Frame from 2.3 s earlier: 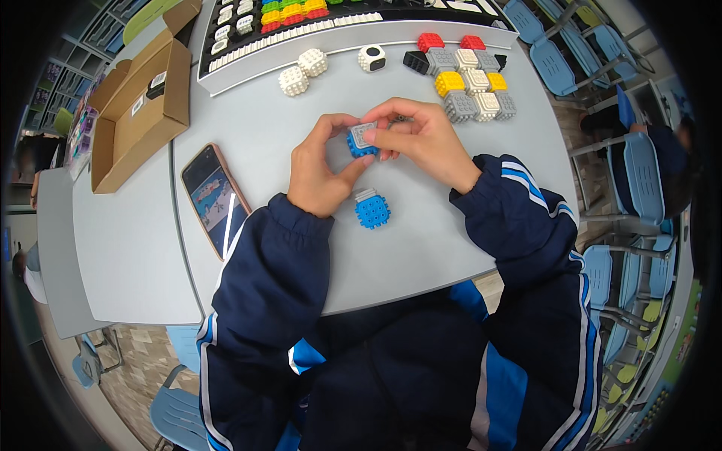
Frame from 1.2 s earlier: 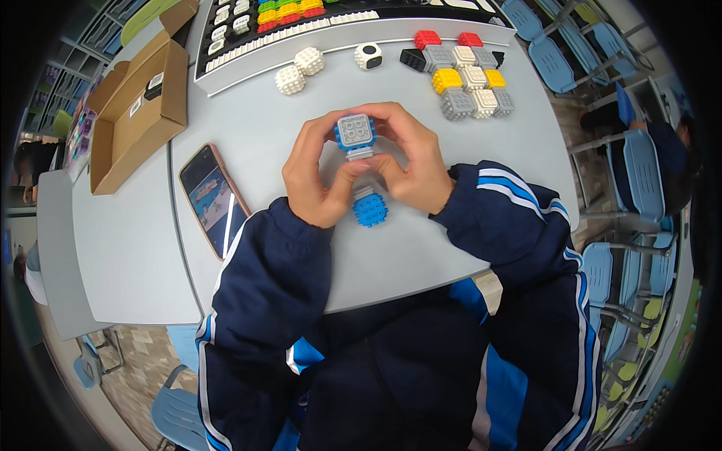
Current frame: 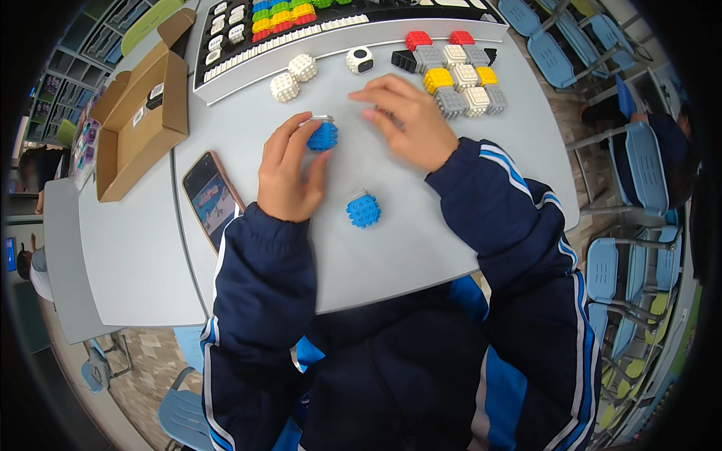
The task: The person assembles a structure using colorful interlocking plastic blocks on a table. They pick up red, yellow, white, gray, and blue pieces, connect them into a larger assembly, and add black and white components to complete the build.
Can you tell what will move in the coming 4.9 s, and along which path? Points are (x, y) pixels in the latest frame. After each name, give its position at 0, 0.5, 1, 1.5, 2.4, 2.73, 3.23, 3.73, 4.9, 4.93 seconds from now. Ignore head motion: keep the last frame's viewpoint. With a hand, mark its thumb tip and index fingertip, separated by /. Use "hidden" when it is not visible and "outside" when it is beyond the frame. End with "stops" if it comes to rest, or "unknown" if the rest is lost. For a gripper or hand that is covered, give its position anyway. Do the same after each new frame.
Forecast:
blue studded cube block: (362, 211) (362, 211) (359, 214) (343, 194) (358, 170) (365, 179) (342, 188) (330, 180) (337, 182) (337, 182)
gray square connector: hidden (376, 114) (391, 104) (367, 188) (369, 180) (372, 193) (364, 191) hidden hidden hidden
white sensor cube with black faces: (360, 60) (360, 60) (360, 60) (360, 60) (360, 60) (360, 60) (360, 60) (361, 60) (307, 195) (309, 195)
left hand: (323, 151)/(317, 120) (331, 154)/(316, 118) (381, 226)/(368, 190) (380, 215)/(339, 167) (381, 201)/(345, 137) (378, 197)/(353, 147) (349, 204)/(328, 146) (332, 202)/(322, 161) (328, 208)/(291, 165) (331, 211)/(291, 169)
right hand: (369, 118)/(352, 96) (375, 128)/(364, 105) (401, 109)/(380, 90) (369, 180)/(361, 168) (375, 185)/(348, 149) (369, 200)/(356, 161) (361, 190)/(334, 175) (379, 70)/(373, 55) (394, 28)/(391, 13) (429, 1)/outside

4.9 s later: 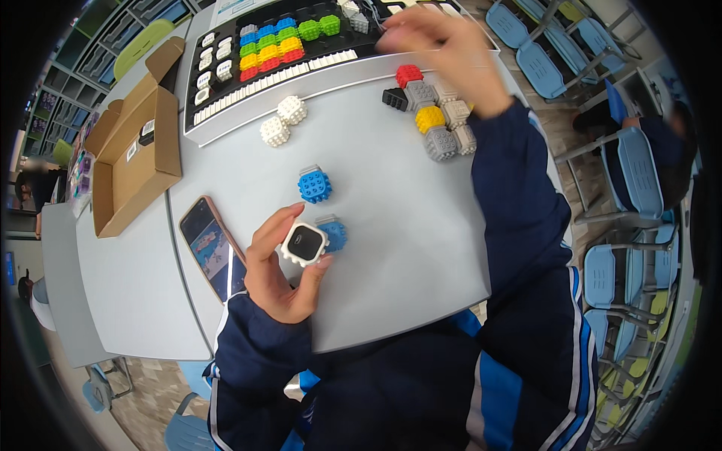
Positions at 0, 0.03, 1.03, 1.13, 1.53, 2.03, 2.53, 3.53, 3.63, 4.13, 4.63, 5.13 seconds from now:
white sensor cube with black faces: (305, 244) (307, 244) (296, 221) (294, 225) (291, 226) (299, 220) (297, 224) (300, 235) (299, 235) (302, 239) (302, 242) (307, 252)
gray square connector: hidden hidden (470, 14) (414, 32) (315, 230) (321, 221) (317, 222) (323, 239) (322, 240) (324, 247) (323, 250) (329, 258)
left hand: (326, 253)/(288, 215) (328, 256)/(288, 220) (318, 243)/(282, 190) (314, 247)/(280, 193) (321, 248)/(288, 198) (321, 238)/(290, 187) (331, 241)/(292, 191) (330, 254)/(295, 195) (329, 254)/(295, 195) (330, 260)/(300, 196) (327, 261)/(300, 200) (331, 266)/(303, 205)
right hand: (388, 62)/(385, 45) (424, 30)/(423, 18) (480, 13)/(481, 12) (438, 31)/(430, 21) (325, 225)/(308, 212) (326, 217)/(304, 197) (328, 212)/(308, 201) (332, 230)/(303, 214) (330, 233)/(301, 216) (334, 240)/(308, 225) (332, 243)/(310, 226) (331, 244)/(314, 236)

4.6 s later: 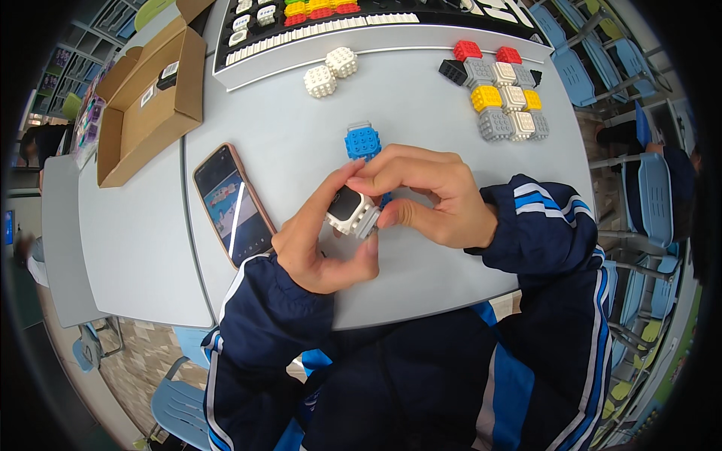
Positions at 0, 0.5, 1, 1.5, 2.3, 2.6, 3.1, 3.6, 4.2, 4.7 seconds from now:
blue studded cube block: (362, 143) (362, 143) (362, 143) (362, 143) (362, 146) (362, 150) (363, 148) (363, 151) (367, 166) (376, 188)
blue studded cube block: (386, 200) (386, 200) (386, 200) (386, 200) (372, 190) (371, 187) (372, 188) (370, 191) (380, 204) (389, 224)
white sensor cube with black faces: (349, 210) (354, 223) (350, 233) (391, 91) (355, 111) (356, 114) (361, 113) (361, 115) (357, 130) (364, 153)
gray square connector: (367, 222) (373, 232) (367, 239) hidden hidden hidden hidden hidden hidden hidden
left hand: (366, 236)/(348, 162) (369, 242)/(353, 168) (364, 243)/(346, 175) (388, 227)/(329, 120) (367, 218)/(341, 133) (366, 214)/(345, 135) (370, 218)/(364, 164) (365, 215)/(365, 180) (380, 220)/(338, 135) (386, 241)/(349, 140)
right hand: (376, 216)/(358, 193) (376, 217)/(361, 205) (374, 233)/(362, 215) (403, 111)/(383, 73) (375, 106)/(349, 103) (375, 110)/(349, 108) (380, 113)/(356, 108) (378, 113)/(354, 108) (379, 173)/(348, 106) (400, 238)/(355, 142)

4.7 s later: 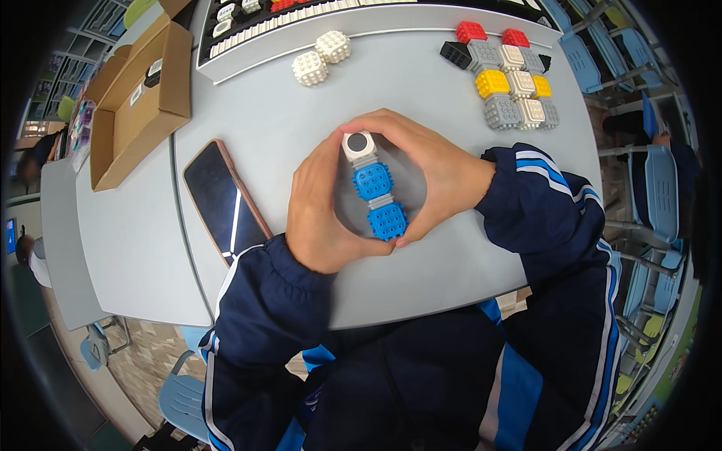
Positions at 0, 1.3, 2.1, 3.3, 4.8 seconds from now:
blue studded cube block: (372, 182) (363, 174) (380, 204) (386, 211) (396, 180)
blue studded cube block: (387, 221) (367, 215) (355, 230) (348, 220) (366, 205)
white sensor cube with black faces: (359, 144) (361, 135) (412, 184) hidden (428, 157)
left hand: (385, 236)/(342, 131) (347, 231)/(252, 142) (383, 228)/(371, 164) (393, 231)/(380, 147) (383, 215)/(368, 139)
right hand: (399, 234)/(348, 134) (393, 227)/(352, 120) (400, 221)/(368, 161) (399, 224)/(371, 193) outside

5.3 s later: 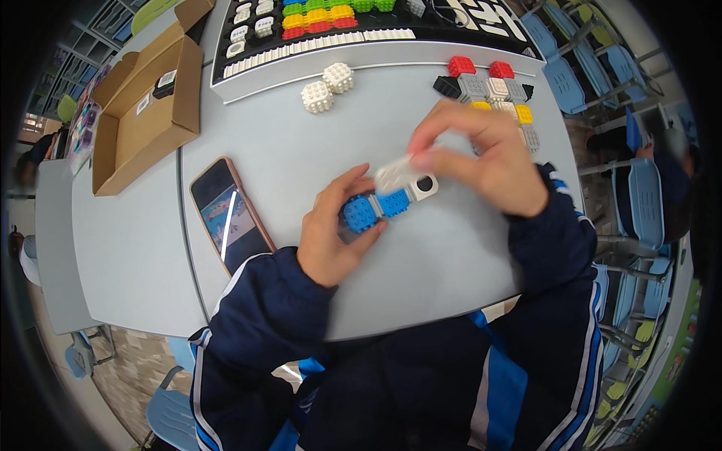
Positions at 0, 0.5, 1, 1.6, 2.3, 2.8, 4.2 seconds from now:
blue studded cube block: (393, 202) (399, 212) (401, 212) (401, 215) (397, 211) (405, 202) (254, 109)
blue studded cube block: (360, 213) (354, 206) (367, 223) (368, 224) (363, 221) (369, 217) (227, 121)
white sensor cube with black faces: (423, 185) (418, 180) (423, 180) (426, 184) (431, 194) (434, 201) (281, 92)
short white cover plate: (397, 175) (374, 209) (379, 205) (380, 208) (379, 202) (379, 192) (237, 103)
left hand: (379, 224)/(366, 165) (380, 223)/(366, 161) (370, 206)/(360, 160) (371, 205)/(371, 175) (358, 192)/(368, 171) (380, 240)/(369, 183) (237, 119)/(230, 96)
right hand: (423, 157)/(422, 144) (377, 205)/(378, 196) (380, 203)/(380, 192) (387, 202)/(388, 192) (401, 224)/(386, 184) (405, 226)/(394, 177) (365, 143)/(358, 104)

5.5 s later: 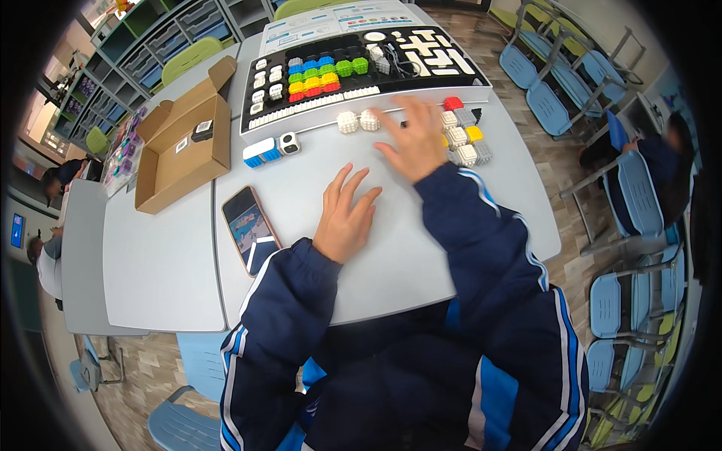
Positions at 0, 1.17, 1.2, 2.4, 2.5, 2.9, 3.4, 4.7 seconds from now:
multicolored block assembly: (457, 136) (395, 187) (396, 190) (380, 208) stops
left hand: (367, 211)/(381, 190) (372, 221)/(362, 186) (370, 222)/(359, 187) (366, 283)/(359, 234) (368, 282)/(360, 234) (372, 281)/(365, 233) (371, 286)/(363, 235) (352, 214)/(349, 216)
right hand: (378, 148)/(372, 111) (404, 272)/(410, 231) (393, 294)/(396, 251) (456, 59)/(467, 53) (459, 60)/(465, 53) (464, 62)/(473, 56) (459, 56)/(466, 51) (385, 187)/(382, 167)

